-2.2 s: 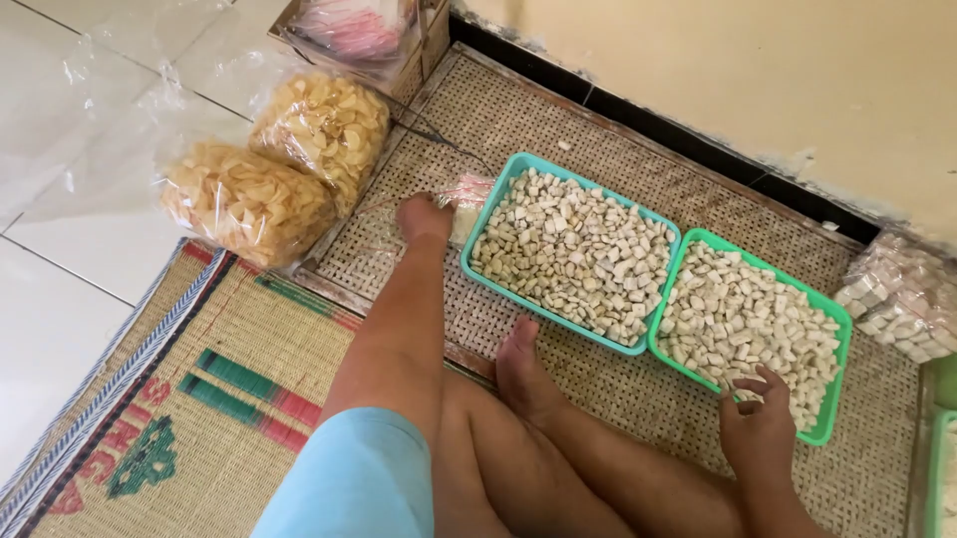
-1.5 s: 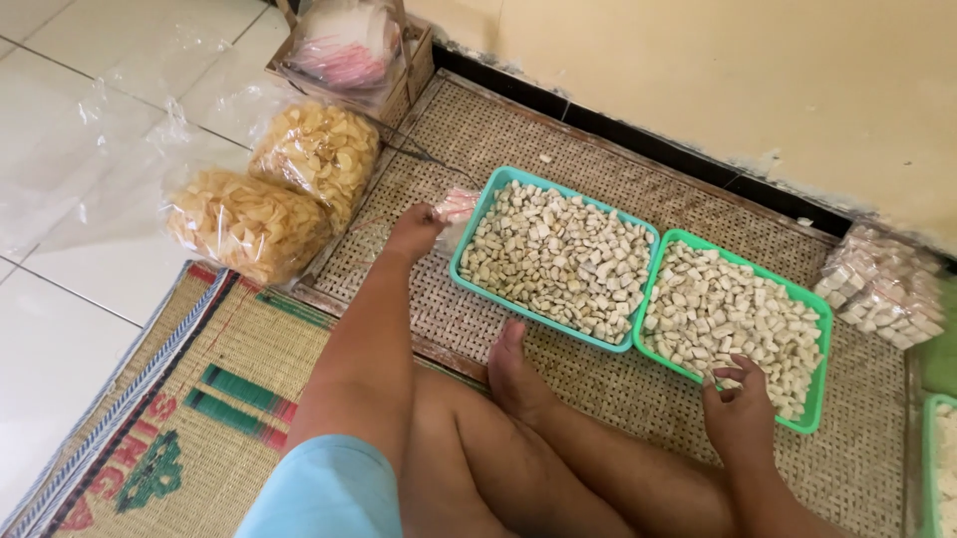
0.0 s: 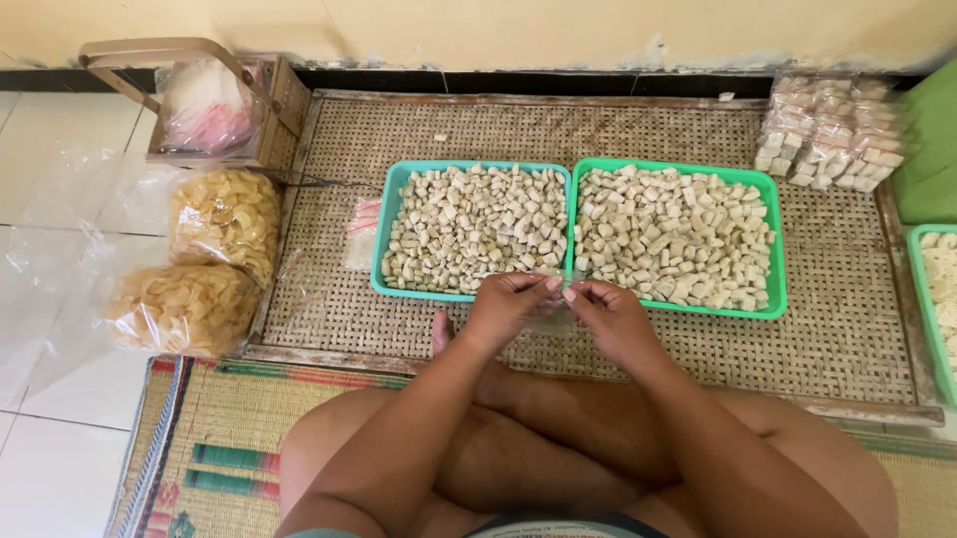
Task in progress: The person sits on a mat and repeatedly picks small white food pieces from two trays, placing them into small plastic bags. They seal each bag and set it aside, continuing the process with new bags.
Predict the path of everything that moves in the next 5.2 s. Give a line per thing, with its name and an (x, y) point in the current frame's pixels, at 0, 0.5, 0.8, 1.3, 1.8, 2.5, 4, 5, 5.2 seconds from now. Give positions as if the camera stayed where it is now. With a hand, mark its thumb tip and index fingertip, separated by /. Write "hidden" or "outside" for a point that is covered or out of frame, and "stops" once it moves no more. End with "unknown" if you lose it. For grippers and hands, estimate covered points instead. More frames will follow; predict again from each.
small clear zip bag with red stripe: (555, 296) (561, 305) (557, 310) (540, 337) (545, 312) (564, 315) (555, 283) (569, 293) (559, 287)
left hand: (558, 279)/(557, 283) (566, 307)/(555, 297) (562, 311)/(561, 304) (561, 317)/(559, 312) (517, 288)/(515, 270) (562, 327)/(568, 300) (570, 299)/(560, 272) (581, 312)/(575, 278) (582, 329)/(564, 251)
right hand: (566, 294)/(559, 294) (579, 308)/(565, 296) (578, 323)/(561, 314) (579, 340)/(552, 321) (589, 335)/(565, 293) (586, 333)/(554, 308) (673, 266)/(680, 262) (572, 298)/(573, 288) (571, 299)/(570, 295)

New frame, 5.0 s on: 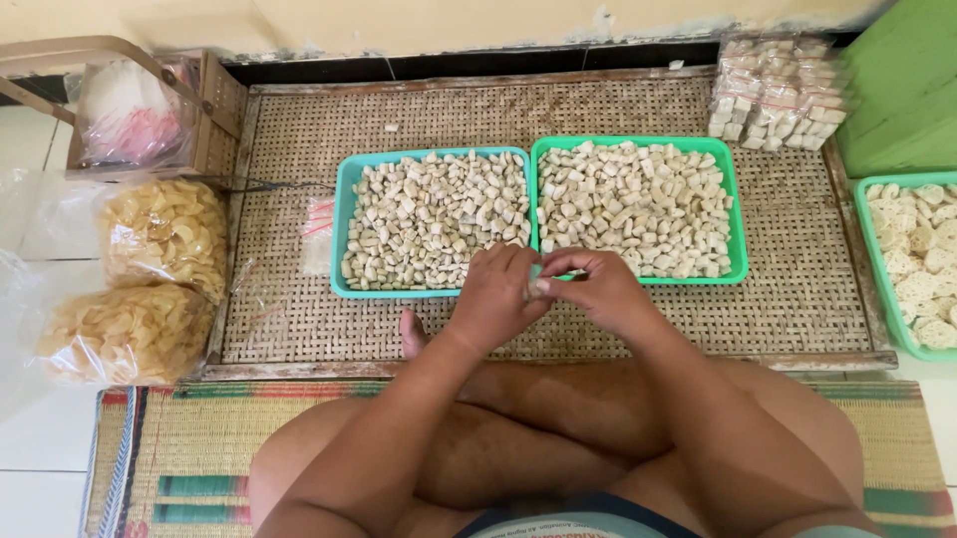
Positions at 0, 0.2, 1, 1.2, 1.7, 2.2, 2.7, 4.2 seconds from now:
small clear zip bag with red stripe: (535, 279) (524, 274) (532, 273) (523, 278) (521, 287) (519, 275) (482, 235) (496, 252)
small white food piece: hidden hidden (533, 279) (528, 285) (507, 294) hidden hidden hidden
left hand: (550, 298)/(540, 264) (551, 315)/(527, 237) (528, 269)/(528, 269) (522, 265)/(529, 271) (518, 268)/(534, 272) (511, 270)/(524, 264) (466, 235)/(478, 226) (491, 247)/(502, 238)
right hand: (538, 285)/(539, 275) (538, 286)/(536, 281) (545, 280)/(546, 268) (555, 284)/(546, 278) (553, 296)/(524, 298) (556, 272)/(536, 257) (589, 239)/(589, 227) (562, 250)/(560, 242)

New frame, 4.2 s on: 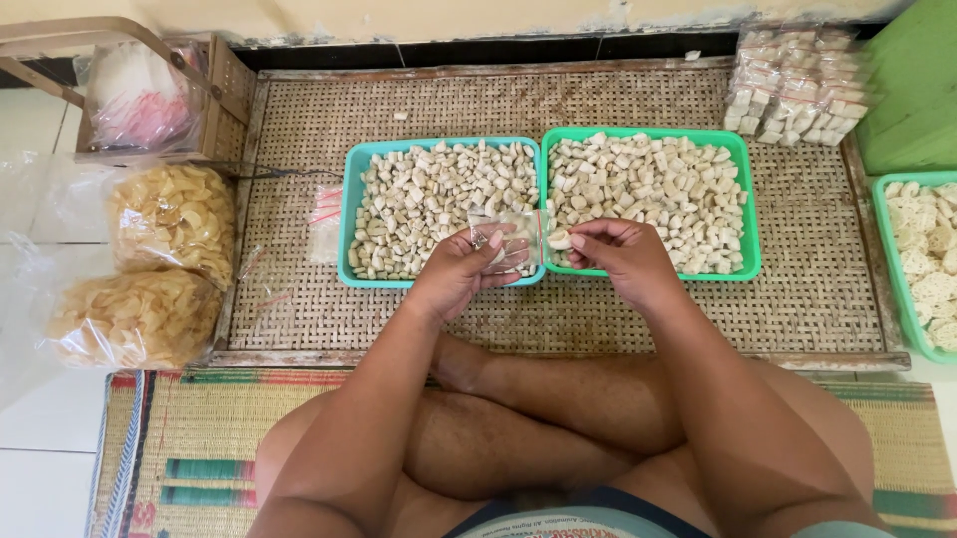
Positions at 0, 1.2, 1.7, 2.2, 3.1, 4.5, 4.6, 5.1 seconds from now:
small clear zip bag with red stripe: (507, 242) (521, 253) (525, 251) (525, 255) (472, 213) (457, 210) (469, 215) (506, 248)
small white food piece: hidden hidden (510, 265) (511, 267) hidden (438, 225) (451, 231) (484, 260)
small white food piece: (559, 239) (544, 259) (535, 262) (535, 267) (478, 227) (463, 219) (476, 225) (513, 258)
small white food piece: hidden hidden hidden hidden (583, 225) (511, 188) (534, 211) (556, 238)
left hand: (502, 237)/(513, 229) (516, 243)/(529, 238) (517, 243)/(530, 239) (519, 245)/(532, 239) (462, 217)/(470, 201) (423, 188)/(456, 195) (438, 193)/(468, 200) (480, 227)/(506, 233)
right hand: (573, 242)/(572, 233) (555, 267)/(550, 244) (559, 266)/(549, 253) (559, 271)/(549, 259) (582, 230)/(577, 220) (519, 202)/(526, 185) (539, 217)/(543, 197) (569, 254)/(579, 232)

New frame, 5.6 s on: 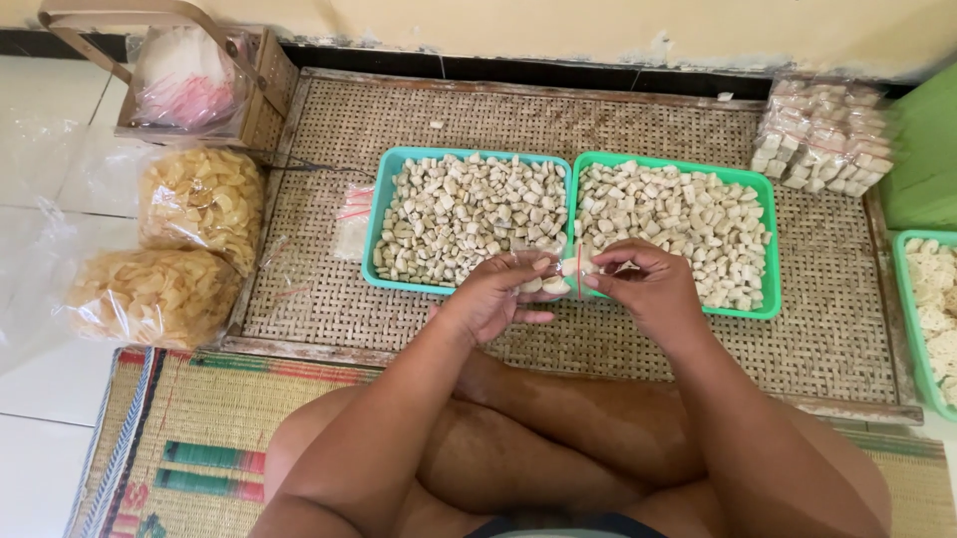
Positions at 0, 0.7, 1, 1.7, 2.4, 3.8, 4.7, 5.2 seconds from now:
small clear zip bag with red stripe: (550, 272) (547, 276) (545, 278) (550, 277) (541, 272) (491, 226) (493, 229) (508, 237)
small white food piece: (555, 285) (553, 290) (550, 293) (552, 288) (547, 286) (496, 237) (495, 241) (510, 251)
small white food piece: (577, 266) (548, 268) (542, 268) (528, 262) (520, 259) (463, 217) (462, 222) (476, 230)
left hand: (544, 262)/(555, 261) (555, 273)/(554, 258) (554, 273)/(553, 262) (550, 264)/(556, 259) (543, 260)/(554, 251) (479, 209)/(490, 200) (482, 214)/(491, 204) (498, 222)/(508, 214)
right hand: (586, 283)/(594, 261) (574, 280)/(573, 267) (575, 281)/(567, 273) (571, 278)/(560, 287) (573, 280)/(562, 293) (508, 284)/(509, 283) (545, 237)/(547, 225) (535, 240)/(540, 224)

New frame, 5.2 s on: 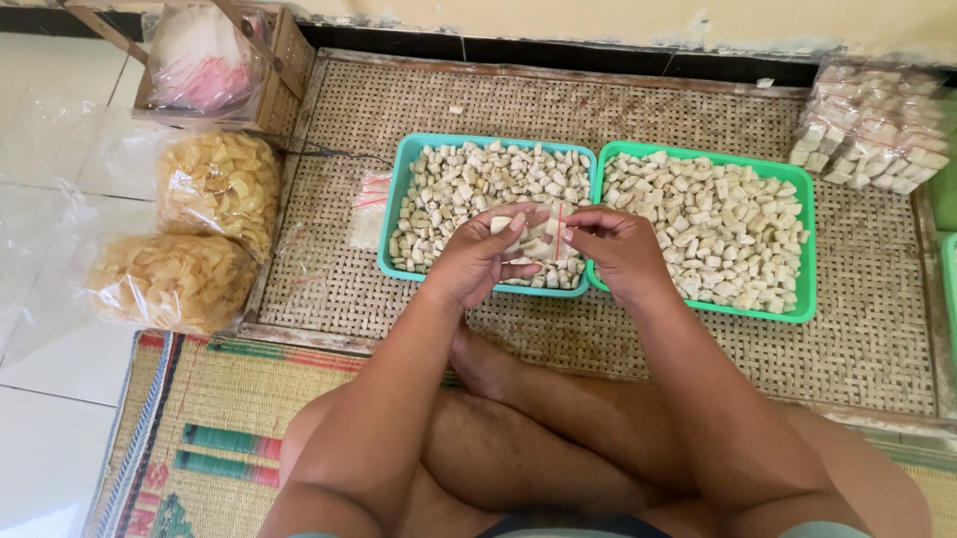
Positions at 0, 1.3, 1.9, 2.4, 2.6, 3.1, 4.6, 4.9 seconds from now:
small clear zip bag with red stripe: (534, 233) (543, 244) (538, 244) (536, 245) (535, 245) (527, 226) (516, 214) (503, 207)
small white food piece: (535, 248) hidden (539, 258) (538, 259) (538, 259) (526, 241) (518, 228) (504, 221)
small white food piece: (555, 226) (549, 222) (529, 221) (527, 222) (527, 222) (509, 210) (494, 198) (482, 195)
left hand: (525, 217)/(534, 209) (543, 228)/(545, 217) (533, 226)/(530, 222) (537, 225)/(534, 225) (535, 227)/(531, 225) (518, 216)/(511, 210) (502, 205)/(493, 198) (490, 193)/(484, 191)
right hand: (562, 236)/(567, 220) (563, 235)/(558, 227) (549, 245)/(547, 224) (547, 249)/(544, 229) (550, 249)/(546, 229) (558, 239)/(553, 221) (608, 279)/(586, 319) (535, 259)/(534, 250)

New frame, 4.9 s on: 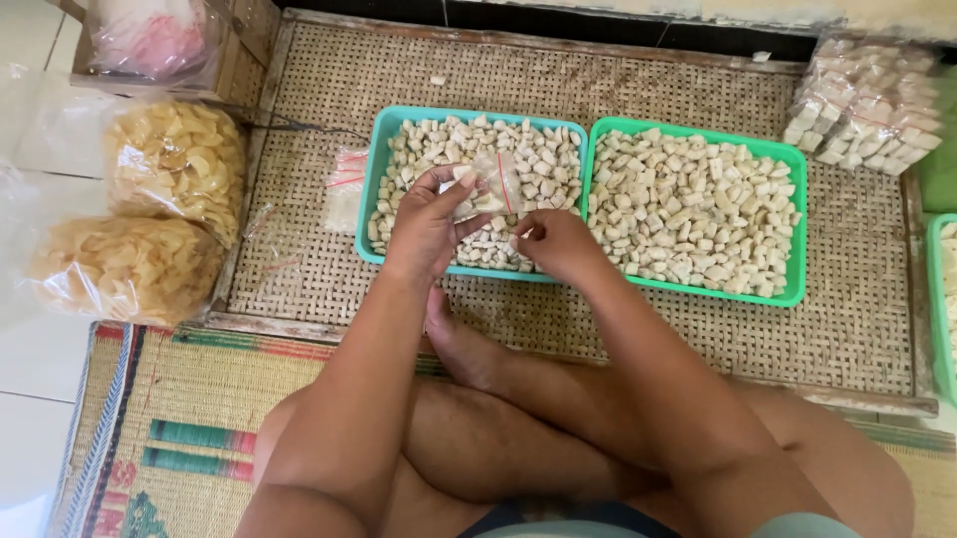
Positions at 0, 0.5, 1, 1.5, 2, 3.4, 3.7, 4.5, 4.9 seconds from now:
small clear zip bag with red stripe: (486, 187) (493, 191) (523, 205) (540, 223) (547, 233) stops
small white food piece: (487, 202) (495, 207) (524, 221) (542, 238) hidden hidden hidden hidden hidden
small white food piece: hidden hidden (490, 200) (507, 214) (518, 222) stops
small white food piece: (464, 173) (474, 177) (507, 189) (526, 205) (540, 214) hidden hidden hidden hidden
small white food piece: hidden hidden (579, 207) (570, 224) (562, 223) (547, 216) stops
left hand: (472, 171)/(466, 168) (478, 177)/(472, 173) (506, 203)/(505, 189) (529, 219)/(530, 202) (539, 225)/(539, 210) (543, 227)/(543, 207) (547, 233)/(545, 210) (552, 235)/(547, 218) (548, 231)/(541, 217)
right hand: (520, 242)/(519, 232) (500, 226)/(512, 224) (582, 212)/(590, 203) (576, 231)/(581, 216) (571, 234)/(575, 215) (566, 231)/(566, 214) stops

